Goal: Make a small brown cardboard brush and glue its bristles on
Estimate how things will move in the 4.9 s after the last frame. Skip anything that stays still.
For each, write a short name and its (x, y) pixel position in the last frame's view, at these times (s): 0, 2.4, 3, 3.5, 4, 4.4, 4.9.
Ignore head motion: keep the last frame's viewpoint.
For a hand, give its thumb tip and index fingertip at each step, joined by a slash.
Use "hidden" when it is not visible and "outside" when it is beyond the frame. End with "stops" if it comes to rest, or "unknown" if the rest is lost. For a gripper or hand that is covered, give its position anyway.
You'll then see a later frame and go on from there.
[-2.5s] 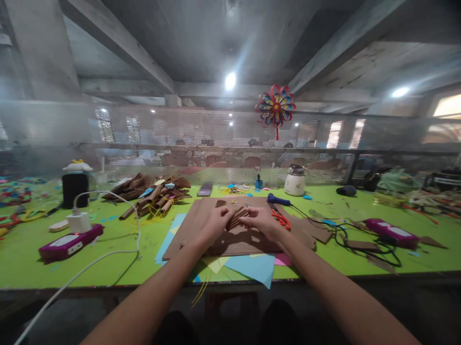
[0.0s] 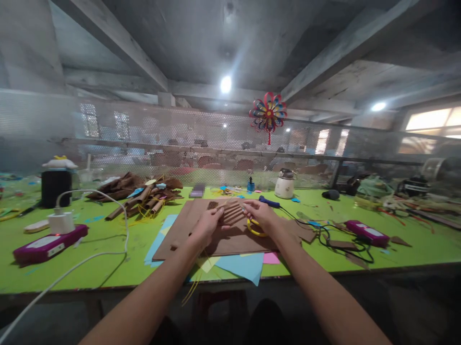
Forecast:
small corrugated cardboard piece: (232, 213) (238, 230) (233, 217) (231, 216) (226, 211) (216, 203) (211, 195)
right hand: (244, 205)/(242, 205) (239, 222)/(238, 221) (240, 218)/(236, 208) (249, 205)/(247, 202) (258, 225)/(258, 220) (253, 222)/(255, 216) unknown

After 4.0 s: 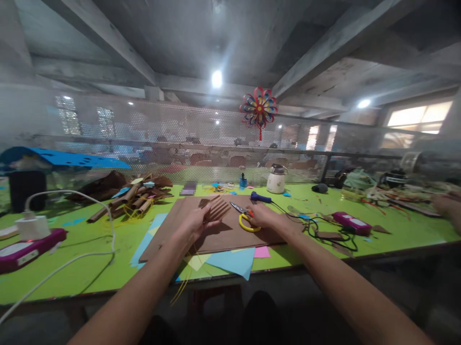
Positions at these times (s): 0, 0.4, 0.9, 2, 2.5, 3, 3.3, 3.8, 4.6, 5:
small corrugated cardboard piece: (217, 209) (207, 201) (201, 193) (205, 194) (204, 194) (205, 194) (210, 196) (210, 196) (213, 198) (214, 199)
scissors with yellow and red handles: (246, 218) (245, 217) hidden (229, 225) stops
left hand: (214, 205)/(217, 204) (202, 202)/(206, 198) (192, 194)/(196, 190) (197, 195)/(204, 193) (196, 195)/(202, 195) (197, 195)/(203, 195) (202, 196)/(207, 195) (202, 197)/(208, 195) (206, 199)/(213, 197) (208, 200)/(214, 197)

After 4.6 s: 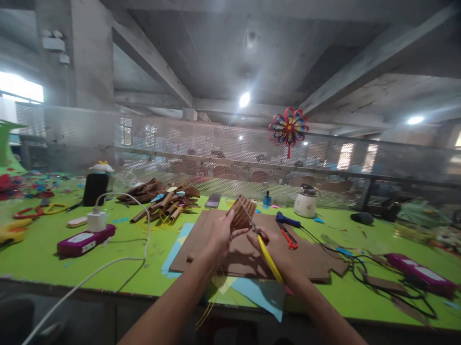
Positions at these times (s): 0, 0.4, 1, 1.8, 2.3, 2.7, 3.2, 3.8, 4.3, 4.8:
small corrugated cardboard piece: (243, 212) (243, 213) (245, 213) (244, 214) (244, 214) (244, 214) (242, 218) (244, 221) (249, 222) (250, 228)
scissors with yellow and red handles: (261, 241) (262, 242) (262, 241) (260, 241) (260, 241) (260, 241) (260, 241) (269, 236) (272, 233) (280, 242)
left hand: (236, 212)/(242, 211) (237, 213)/(243, 211) (237, 213)/(243, 212) (237, 215)/(243, 217) (237, 216)/(241, 219) (237, 217)/(240, 219) (239, 217)/(241, 220) (245, 217)/(247, 222) (246, 231)/(246, 232) (248, 229)/(245, 214)
right hand: (249, 235)/(249, 236) (249, 234)/(248, 236) (250, 235)/(248, 233) (250, 234)/(249, 235) (249, 236)/(249, 236) (249, 236)/(250, 236) (250, 236)/(250, 239) (264, 233)/(265, 230) (271, 230)/(271, 231) (272, 222)/(271, 228)

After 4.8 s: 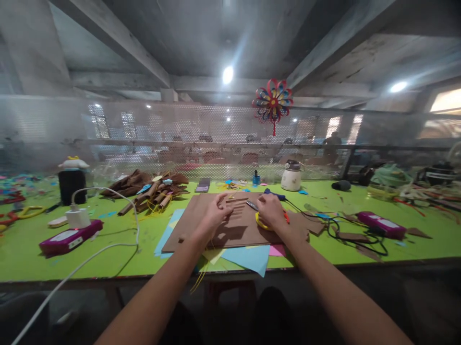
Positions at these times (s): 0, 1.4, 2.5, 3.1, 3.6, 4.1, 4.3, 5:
small corrugated cardboard piece: (235, 207) (244, 213) (244, 215) (243, 221) (243, 215) stops
scissors with yellow and red handles: (261, 216) (273, 213) stops
left hand: (233, 208)/(230, 195) (244, 217)/(245, 216) (238, 211)/(240, 210) (241, 212)/(245, 210) (240, 211)/(243, 210) (235, 212)/(240, 209) (234, 210)/(239, 208) (237, 213)/(246, 209)
right hand: (256, 200)/(256, 205) (246, 202)/(247, 205) (248, 207)/(248, 208) (244, 212)/(242, 210) (247, 210)/(249, 209) (249, 204)/(249, 208) (242, 211)/(242, 214) (243, 209)/(244, 213)

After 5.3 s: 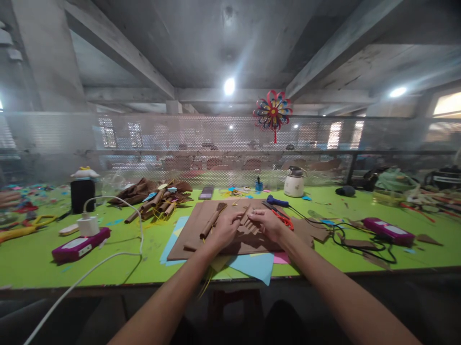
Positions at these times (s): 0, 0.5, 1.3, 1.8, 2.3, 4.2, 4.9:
left hand: (241, 220)/(248, 216) (244, 221)/(248, 220) (241, 226)/(244, 227) (243, 222)/(247, 224) (244, 225)/(240, 233) unknown

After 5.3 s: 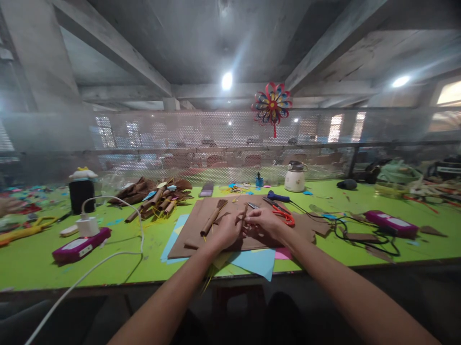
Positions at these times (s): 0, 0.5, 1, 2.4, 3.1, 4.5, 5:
small corrugated cardboard piece: (244, 225) (243, 226) (244, 224) (240, 221) (238, 225) (220, 219) (223, 224)
left hand: (246, 220)/(250, 218) (249, 220)/(252, 216) (249, 218)/(251, 211) (244, 220)/(245, 226) (240, 223)/(236, 225) unknown
right hand: (245, 222)/(247, 223) (245, 220)/(249, 224) (246, 217)/(248, 219) (244, 214)/(246, 220) (240, 220)/(240, 226) (225, 219)/(223, 219) (232, 221)/(232, 223)

